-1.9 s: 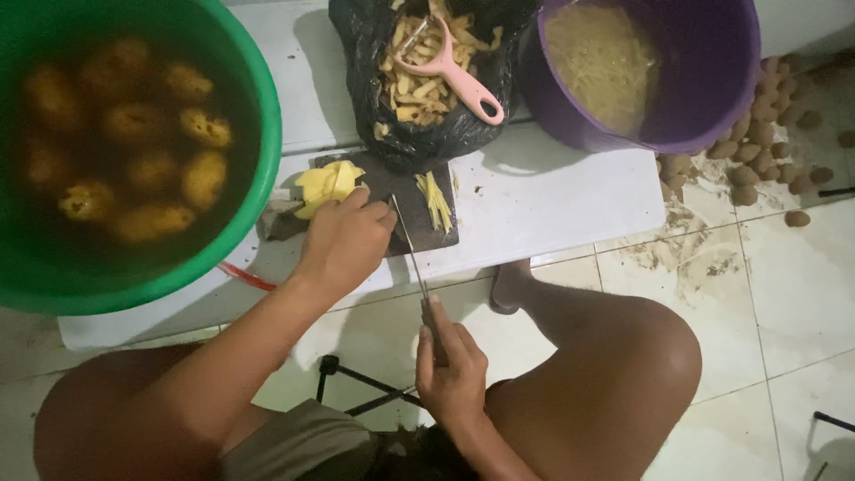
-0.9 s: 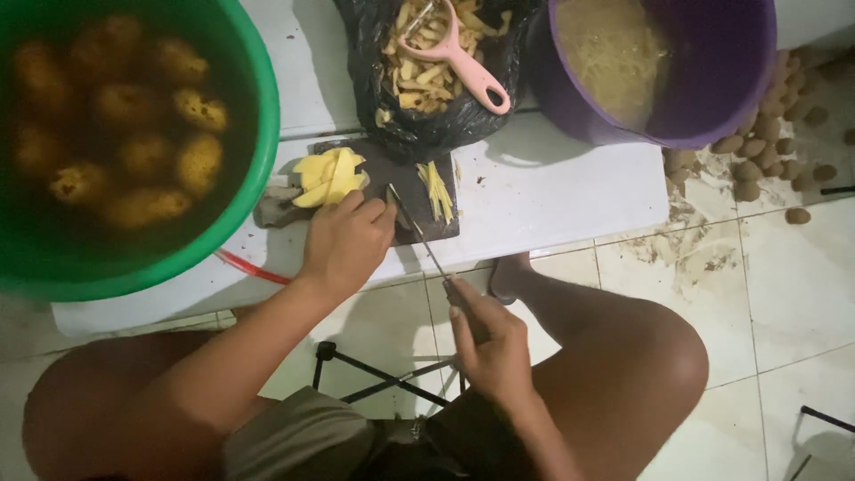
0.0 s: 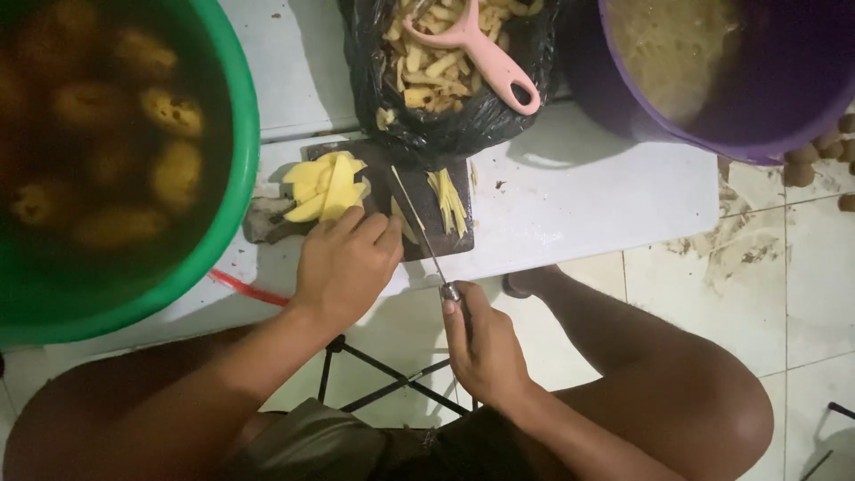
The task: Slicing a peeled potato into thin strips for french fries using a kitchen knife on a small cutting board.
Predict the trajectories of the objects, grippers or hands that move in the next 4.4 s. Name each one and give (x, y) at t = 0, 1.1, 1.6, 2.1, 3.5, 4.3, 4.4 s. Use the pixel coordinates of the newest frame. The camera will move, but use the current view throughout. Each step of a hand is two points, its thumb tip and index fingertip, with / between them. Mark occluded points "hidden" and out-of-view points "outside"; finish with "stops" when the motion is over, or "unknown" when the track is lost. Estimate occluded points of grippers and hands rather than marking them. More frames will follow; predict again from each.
left hand: (389, 228)/(391, 228) (390, 228)/(385, 240) (391, 228)/(387, 238) (393, 231)/(385, 241) (383, 228)/(382, 254) stops
right hand: (451, 306)/(446, 302) (438, 301)/(444, 310) (451, 317)/(453, 311) (442, 317)/(444, 320) (443, 321)/(444, 325) (443, 315)/(443, 311) (446, 320)/(448, 327)

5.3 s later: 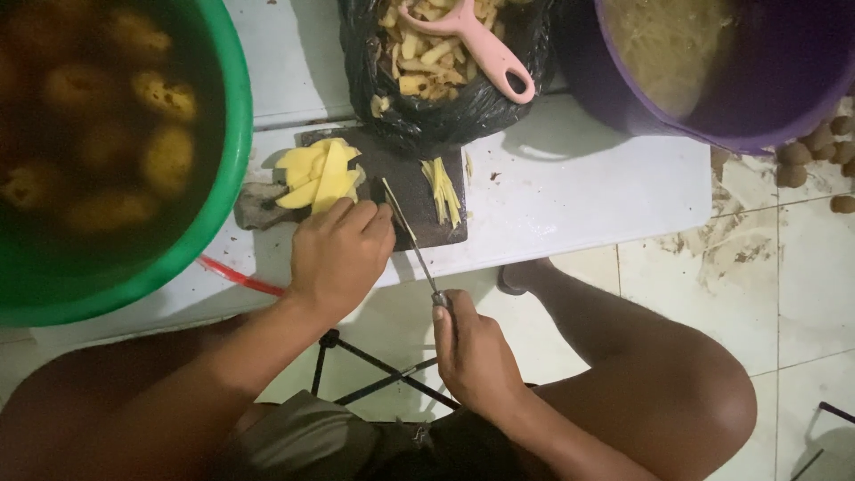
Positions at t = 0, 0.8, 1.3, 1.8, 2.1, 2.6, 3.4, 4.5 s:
kitchen knife: (426, 270) (439, 268) (424, 270) (424, 269) (425, 269) (422, 266) (427, 277) (456, 252)
left hand: (377, 212)/(378, 230) (377, 209)/(373, 238) (362, 219)/(366, 241) (359, 213)/(368, 238) (358, 214)/(369, 237) (366, 202)/(369, 223) (346, 201)/(358, 202) (357, 237)/(385, 213)
right hand: (437, 314)/(436, 313) (452, 313)/(449, 317) (438, 315)/(438, 320) (437, 315)/(436, 315) (438, 313)/(437, 311) (435, 309)/(441, 322) (444, 290)/(424, 303) (472, 300)/(484, 270)

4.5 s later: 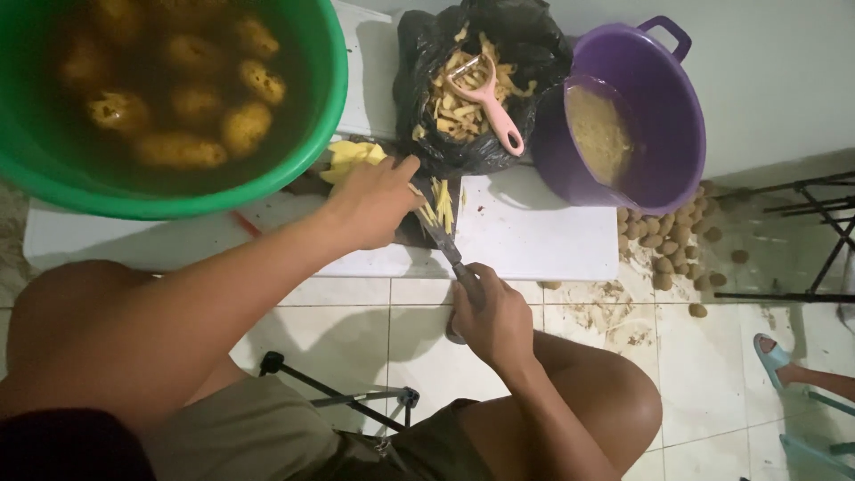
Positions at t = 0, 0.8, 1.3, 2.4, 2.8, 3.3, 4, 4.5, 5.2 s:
kitchen knife: (452, 253) (455, 255) (463, 253) (454, 257) (461, 253) (465, 253) stops
broad potato slice: hidden hidden hidden (373, 203) (367, 212) (370, 213) (388, 188) (405, 206) (405, 211)
left hand: (381, 222)/(406, 209) (383, 224)/(417, 205) (391, 207)/(421, 179) (367, 161)/(375, 151) (381, 181)/(372, 171) (380, 178)/(376, 165) (392, 199)/(398, 167) (395, 202)/(400, 180) (401, 222)/(403, 190)
right hand: (460, 291)/(469, 272) (458, 291)/(469, 274) (471, 293)/(477, 282) (464, 288)/(463, 284) (473, 285)/(472, 278) (476, 284)/(475, 277) stops

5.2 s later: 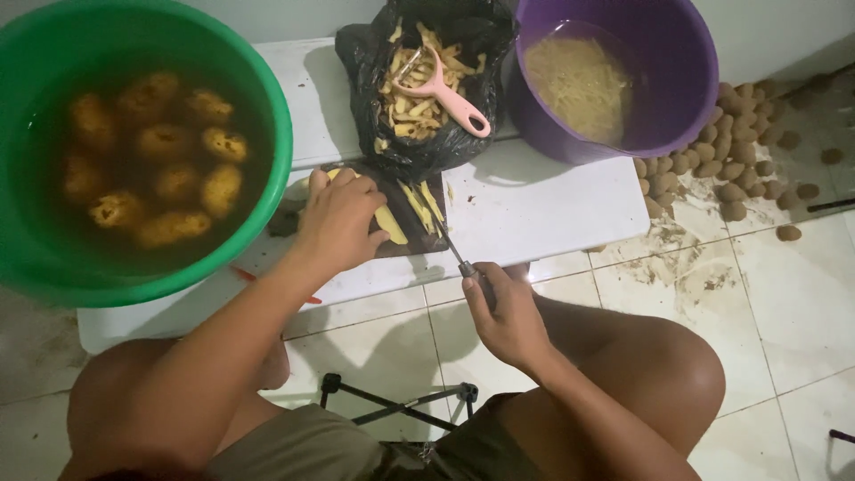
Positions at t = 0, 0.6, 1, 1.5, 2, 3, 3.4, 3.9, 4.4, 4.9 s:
kitchen knife: (456, 253) (425, 266) (420, 269) (421, 263) (420, 264) (418, 263) (434, 267) (420, 267) stops
left hand: (384, 236)/(379, 204) (386, 235)/(386, 225) (383, 231)/(379, 234) (374, 226)/(372, 242) (362, 231)/(372, 246) (370, 229)/(374, 246) (352, 235)/(372, 247) stops
right hand: (471, 278)/(470, 270) (437, 296)/(442, 286) (429, 302)/(435, 291) (430, 301)/(432, 286) (429, 299)/(432, 291) (427, 296)/(431, 292) (445, 303)/(448, 289) (431, 304)/(436, 285) stops

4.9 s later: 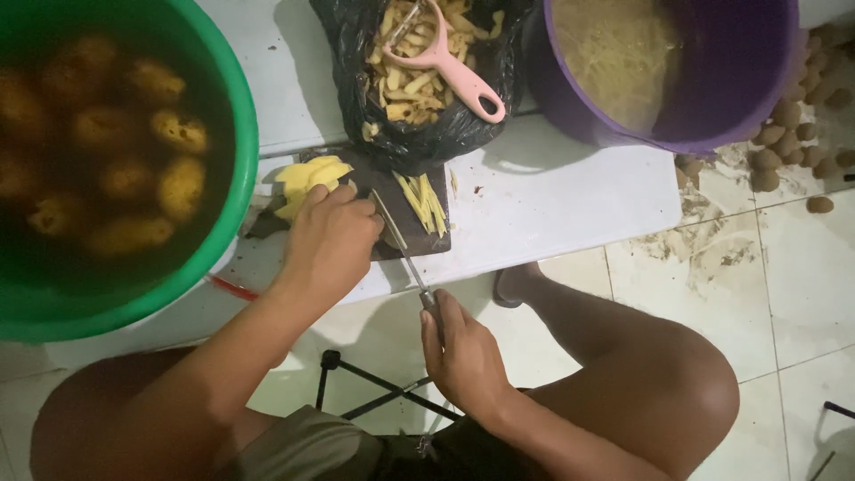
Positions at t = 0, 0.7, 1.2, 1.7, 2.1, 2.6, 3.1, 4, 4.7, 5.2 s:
kitchen knife: (415, 273) (415, 272) (418, 273) (417, 270) (418, 266) (417, 265) (427, 268) (441, 260) stops
left hand: (346, 233)/(364, 243) (346, 233)/(362, 247) (347, 233)/(366, 246) (348, 233)/(365, 247) (382, 232)/(368, 238) (348, 233)/(365, 248) (347, 234)/(368, 250) (366, 229)/(364, 245) (387, 261)/(411, 200) (385, 249)/(418, 177)
right hand: (426, 319)/(433, 297) (425, 316)/(433, 291) (429, 315)/(436, 294) (427, 314)/(433, 294) (427, 306)/(434, 290) (428, 306)/(435, 307) (439, 308)/(444, 285) (451, 303)/(461, 277) (455, 301)/(467, 275) (457, 304)/(471, 277)

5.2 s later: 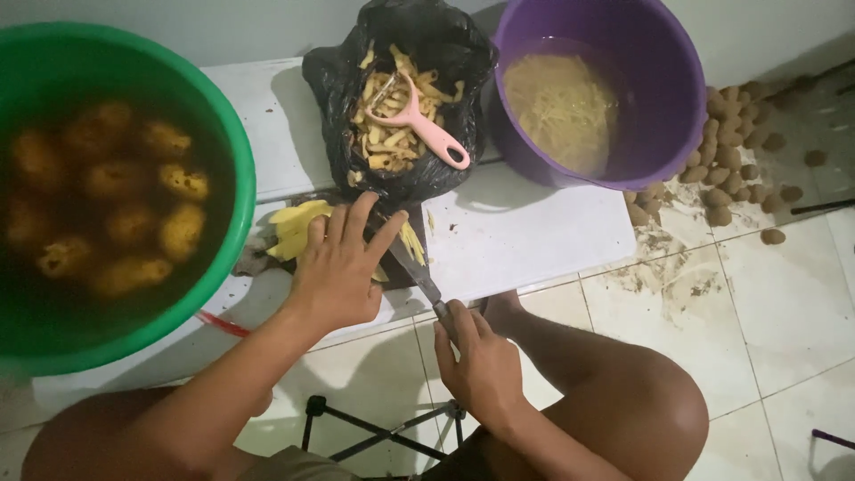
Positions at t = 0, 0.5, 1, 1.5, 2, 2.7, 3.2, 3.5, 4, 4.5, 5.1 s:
kitchen knife: (427, 287) (429, 287) (429, 289) (428, 291) (419, 295) (400, 301) (400, 299) (399, 299) (403, 306) (399, 295) (403, 305)
left hand: (371, 281)/(399, 213) (364, 279)/(380, 222) (367, 284)/(391, 231) (376, 305)/(411, 247) (358, 265)/(348, 256) (354, 260)/(348, 273) (349, 262)/(349, 273) (344, 266)/(351, 276) (345, 263)/(350, 273) (339, 268)/(351, 273) (334, 269)/(347, 275)
right hand: (438, 329)/(450, 304) (439, 330)/(452, 303) (439, 329)/(452, 302) (438, 331)/(450, 305) (433, 331)/(431, 317) (414, 339)/(415, 336) (413, 338)/(416, 329) (412, 338)/(417, 335) (415, 342)/(421, 353) (413, 333)/(419, 338) (416, 345)/(417, 333)

